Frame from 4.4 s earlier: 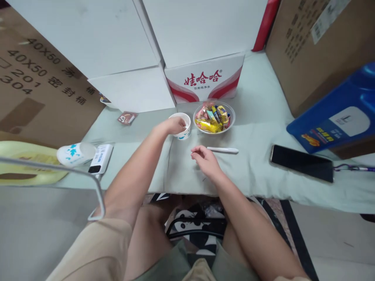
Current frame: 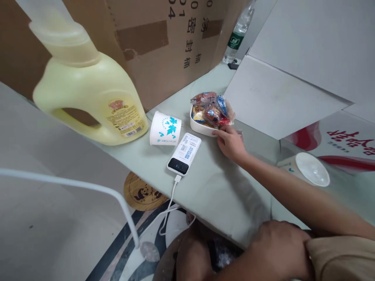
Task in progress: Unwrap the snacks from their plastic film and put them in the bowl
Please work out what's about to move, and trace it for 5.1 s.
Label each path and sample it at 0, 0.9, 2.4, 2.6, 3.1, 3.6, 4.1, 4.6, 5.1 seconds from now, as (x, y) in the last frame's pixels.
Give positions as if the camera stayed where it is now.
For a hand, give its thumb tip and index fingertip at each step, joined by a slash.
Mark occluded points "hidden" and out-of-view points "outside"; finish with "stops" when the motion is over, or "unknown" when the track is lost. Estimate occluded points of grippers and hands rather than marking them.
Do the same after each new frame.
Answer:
white square bowl: (205, 125) (272, 135) (373, 201) stops
white utility knife: hidden outside outside outside (374, 246) (362, 234) outside stops
bunch of film-wrapped snacks: (212, 108) hidden (256, 139) stops
right hand: (220, 137)/(211, 135) (293, 137)/(295, 129) (362, 245)/(345, 231) outside/(364, 240) (352, 246)/(332, 227) (360, 242)/(341, 223) (345, 245)/(339, 224) (338, 247)/(330, 237) (342, 280)/(327, 275)

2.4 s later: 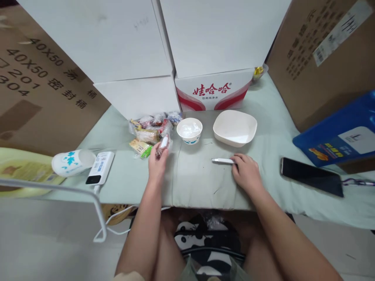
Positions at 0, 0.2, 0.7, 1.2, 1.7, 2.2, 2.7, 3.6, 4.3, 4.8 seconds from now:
white utility knife: (226, 161) (225, 158) (202, 166) (222, 158) (232, 160) stops
brown snack packet: hidden (181, 154) (193, 162) (191, 162) (193, 168) (189, 168) (189, 166) (199, 166) (204, 164) (210, 162)
clear plastic film: hidden (181, 152) (193, 162) (191, 162) (192, 167) (190, 171) (189, 180) (191, 175) (190, 184) (182, 172)
right hand: (235, 164)/(229, 160) (228, 165)/(222, 162) (209, 171)/(201, 166) (229, 163)/(224, 156) (210, 172)/(205, 161) (205, 177)/(200, 173) (198, 198)/(194, 200) (210, 161)/(201, 159) (208, 171)/(214, 163) (216, 162)/(220, 162)

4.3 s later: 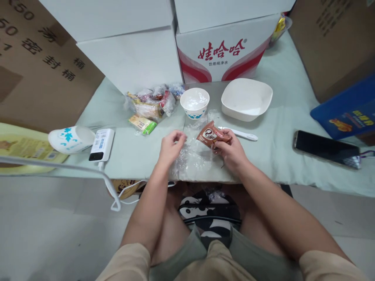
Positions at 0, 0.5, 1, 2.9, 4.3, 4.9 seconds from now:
brown snack packet: (210, 136) (215, 136) (241, 99) (228, 107) stops
clear plastic film: (195, 156) (185, 147) (186, 150) (180, 148) (205, 149) (192, 147)
left hand: (186, 137)/(184, 136) (151, 128)/(151, 131) (152, 129)/(151, 134) unknown
right hand: (214, 144)/(220, 136) (222, 135)/(226, 135) (251, 101)/(250, 100) (204, 166)/(197, 155) (230, 156)/(232, 146) (224, 156)/(230, 143)

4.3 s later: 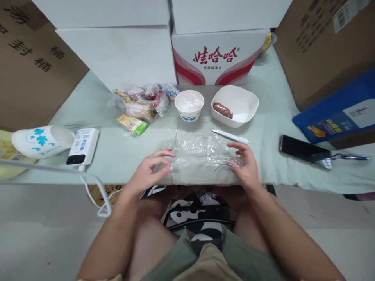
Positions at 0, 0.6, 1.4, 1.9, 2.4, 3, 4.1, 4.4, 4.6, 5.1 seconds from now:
clear plastic film: (200, 152) (187, 150) (188, 152) (188, 155) (183, 156) (180, 169) (191, 159) (186, 168) (183, 170) (184, 164)
left hand: (171, 167)/(170, 171) (157, 144)/(154, 148) (158, 144)/(150, 135) (169, 149)/(162, 148) (163, 146)/(155, 138) (171, 160)/(170, 138) (179, 154)/(181, 151) (169, 147)/(176, 155) (173, 152)/(177, 154) (174, 159)/(172, 134)
right hand: (225, 159)/(227, 149) (220, 160)/(225, 146) (219, 153)/(225, 140) (215, 161)/(212, 146) (211, 167)/(209, 153) (180, 164)/(180, 146) (203, 153)/(201, 157) (207, 161)/(192, 154) (199, 181)/(187, 176) (191, 159)/(194, 142)

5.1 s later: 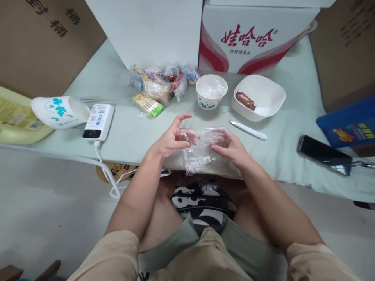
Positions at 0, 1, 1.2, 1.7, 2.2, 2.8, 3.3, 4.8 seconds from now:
clear plastic film: (202, 149) (210, 137) (211, 141) (226, 122) (248, 114) (231, 118) (215, 128) (229, 127)
left hand: (194, 143)/(191, 118) (191, 130)/(190, 128) (189, 129)/(189, 133) (202, 125)/(189, 110) (230, 130)/(222, 114) (212, 138)/(209, 114) (202, 137)/(202, 136) (219, 134)/(207, 121)
right hand: (210, 145)/(212, 129) (225, 134)/(221, 131) (234, 132)/(225, 134) (226, 125)/(228, 124) (230, 131)/(228, 132) (225, 132)/(222, 134) (213, 151)/(214, 129) (220, 130)/(228, 121)

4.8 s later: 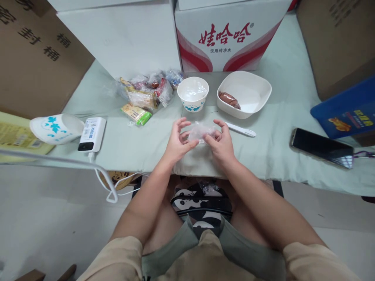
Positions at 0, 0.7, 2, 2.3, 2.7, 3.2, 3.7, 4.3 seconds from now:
white utility knife: (239, 130) (239, 130) (239, 130) (239, 130) (239, 130) (235, 128) (230, 127) (196, 135)
clear plastic film: (200, 132) (208, 127) hidden (172, 106) hidden hidden hidden hidden
red snack packet in film: (165, 91) (165, 91) (165, 91) (165, 91) (161, 89) (178, 106) (188, 129) (185, 129)
left hand: (200, 138)/(189, 125) (190, 128)/(185, 126) (173, 129)/(174, 132) (170, 130)/(171, 134) (170, 129)/(171, 133) (171, 125)/(174, 114) (184, 128)/(184, 119) (180, 133)/(181, 116)
right hand: (202, 134)/(212, 123) (218, 130)/(224, 131) unknown

